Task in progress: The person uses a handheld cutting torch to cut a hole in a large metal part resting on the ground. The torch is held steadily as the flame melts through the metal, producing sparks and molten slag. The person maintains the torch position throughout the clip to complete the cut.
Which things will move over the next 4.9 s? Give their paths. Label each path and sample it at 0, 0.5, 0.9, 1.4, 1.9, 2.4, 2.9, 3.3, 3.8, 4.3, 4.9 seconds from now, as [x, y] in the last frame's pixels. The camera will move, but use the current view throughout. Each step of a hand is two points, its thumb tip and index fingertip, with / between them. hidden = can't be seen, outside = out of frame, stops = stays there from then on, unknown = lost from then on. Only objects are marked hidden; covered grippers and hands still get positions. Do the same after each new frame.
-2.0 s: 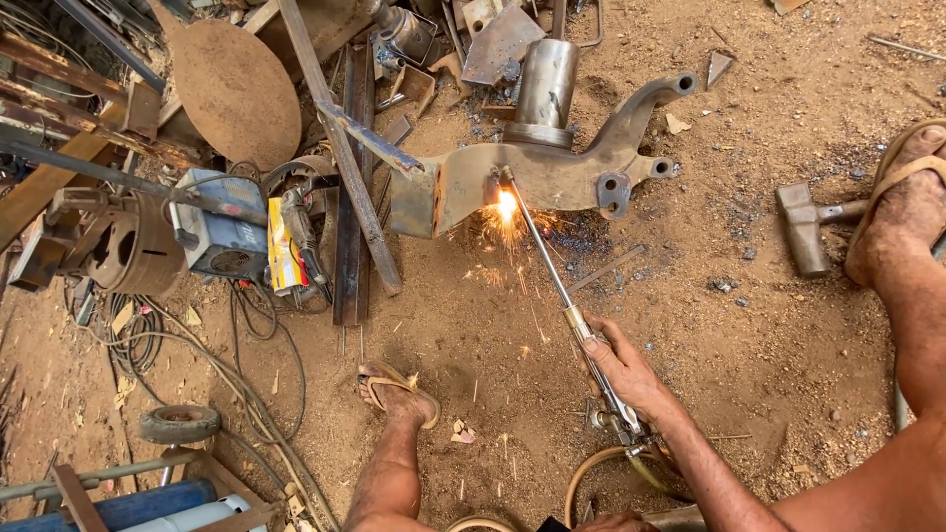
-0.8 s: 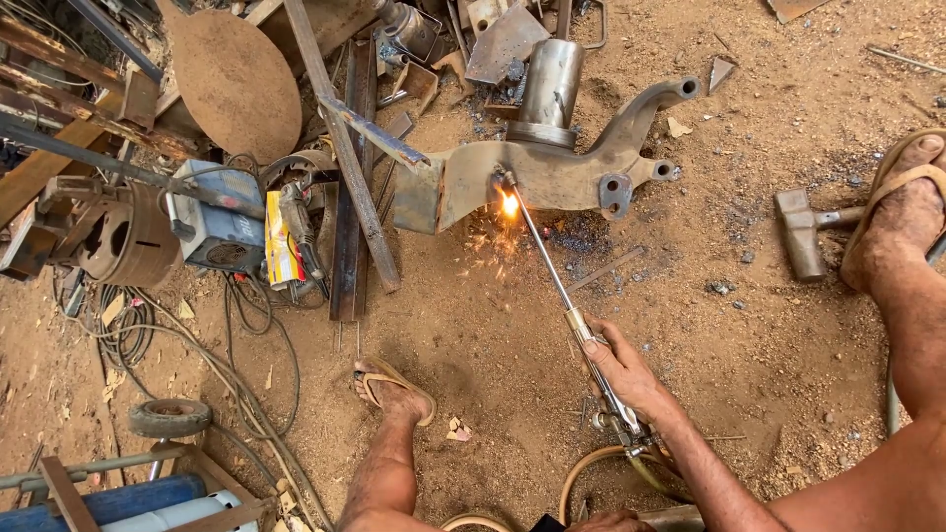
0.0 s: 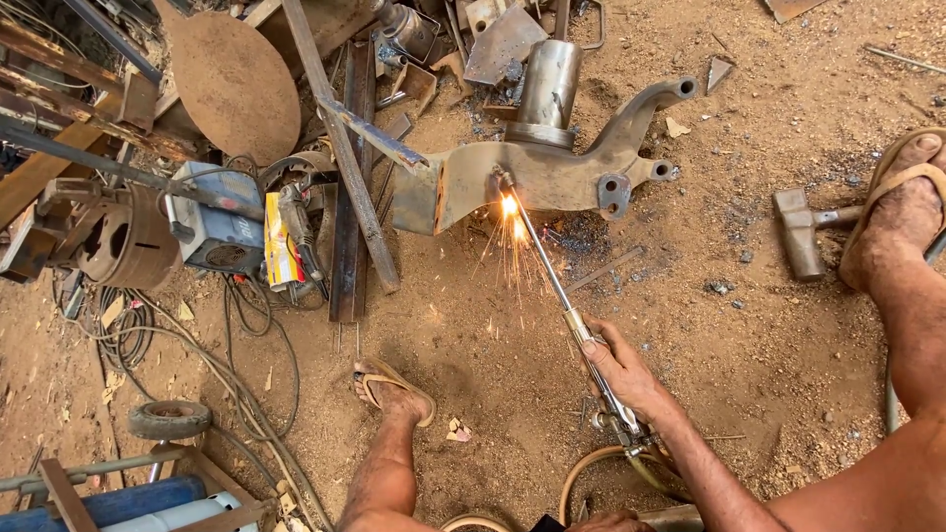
left hand: [391, 401]/[403, 387] [430, 396]/[386, 356] unknown

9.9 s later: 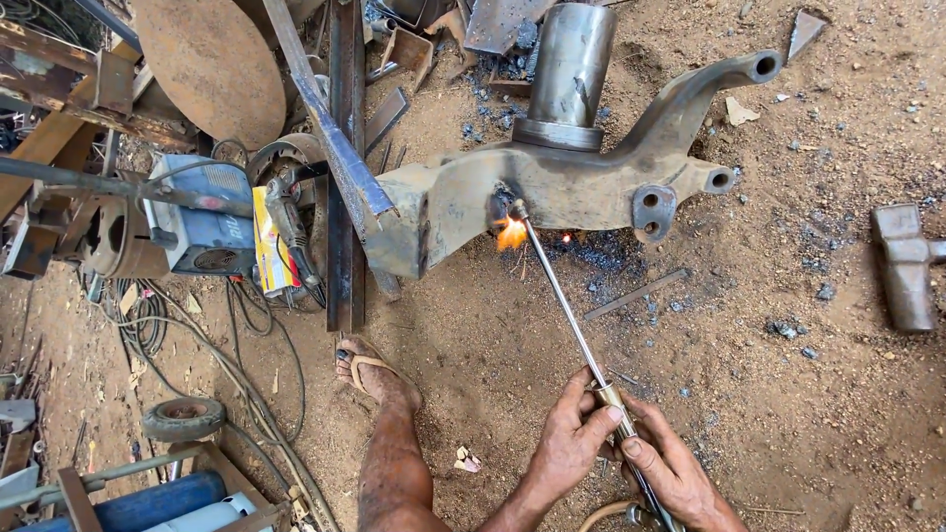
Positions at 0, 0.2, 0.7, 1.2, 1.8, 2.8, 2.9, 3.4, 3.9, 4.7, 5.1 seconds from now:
left hand: [617, 412]/[602, 367] [617, 412]/[602, 366] [616, 410]/[606, 368] [618, 411]/[607, 367] [619, 411]/[613, 373] [618, 411]/[606, 367] [618, 410]/[607, 365] [618, 409]/[614, 371] [618, 409]/[616, 377] [620, 410]/[618, 376] [618, 411]/[618, 385]

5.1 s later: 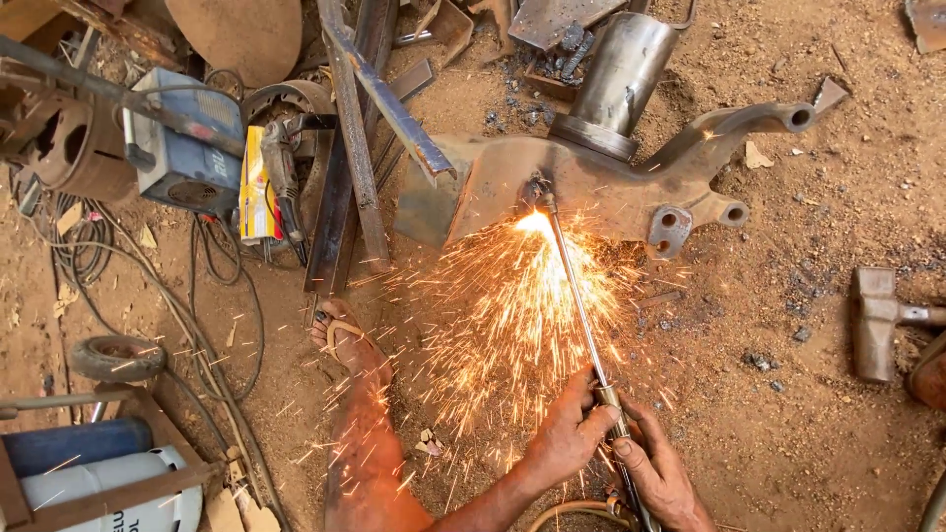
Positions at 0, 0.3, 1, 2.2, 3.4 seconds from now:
left hand: [615, 412]/[614, 388] [616, 411]/[615, 387] [614, 412]/[611, 378] [613, 412]/[600, 367] [618, 412]/[602, 364]

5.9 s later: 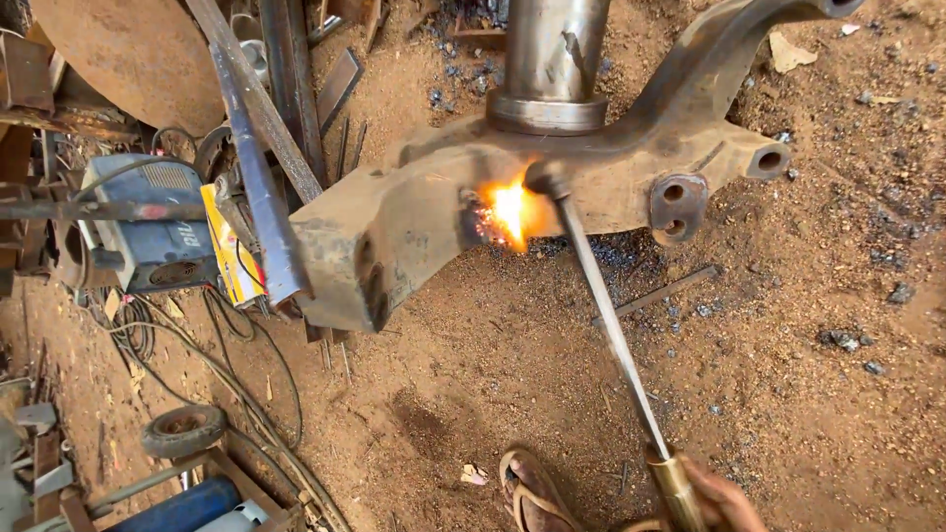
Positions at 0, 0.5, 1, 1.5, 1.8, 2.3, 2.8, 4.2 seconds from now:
long metal gas cutting torch: [667, 470] [642, 464] [606, 456] [584, 497] stops

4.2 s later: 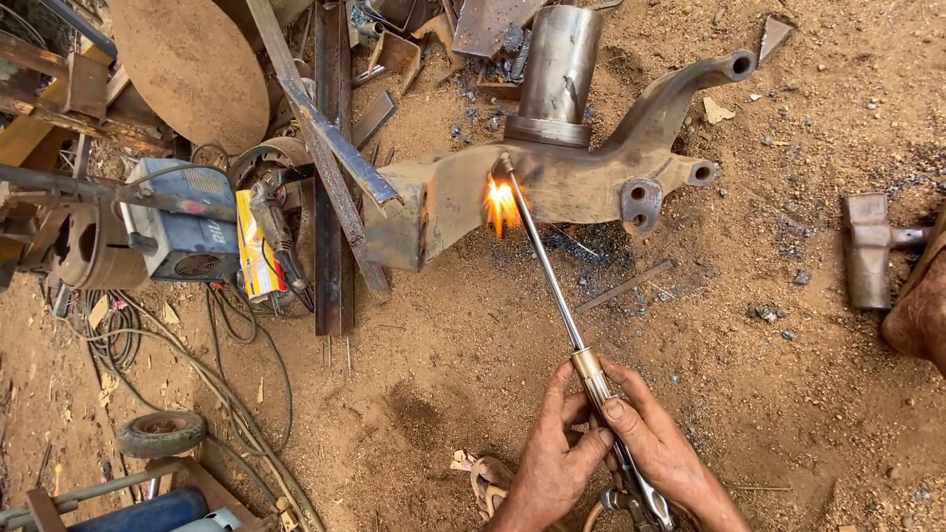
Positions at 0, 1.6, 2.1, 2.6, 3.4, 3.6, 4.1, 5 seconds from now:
left hand: [613, 427]/[572, 359] [583, 419]/[594, 402] unknown

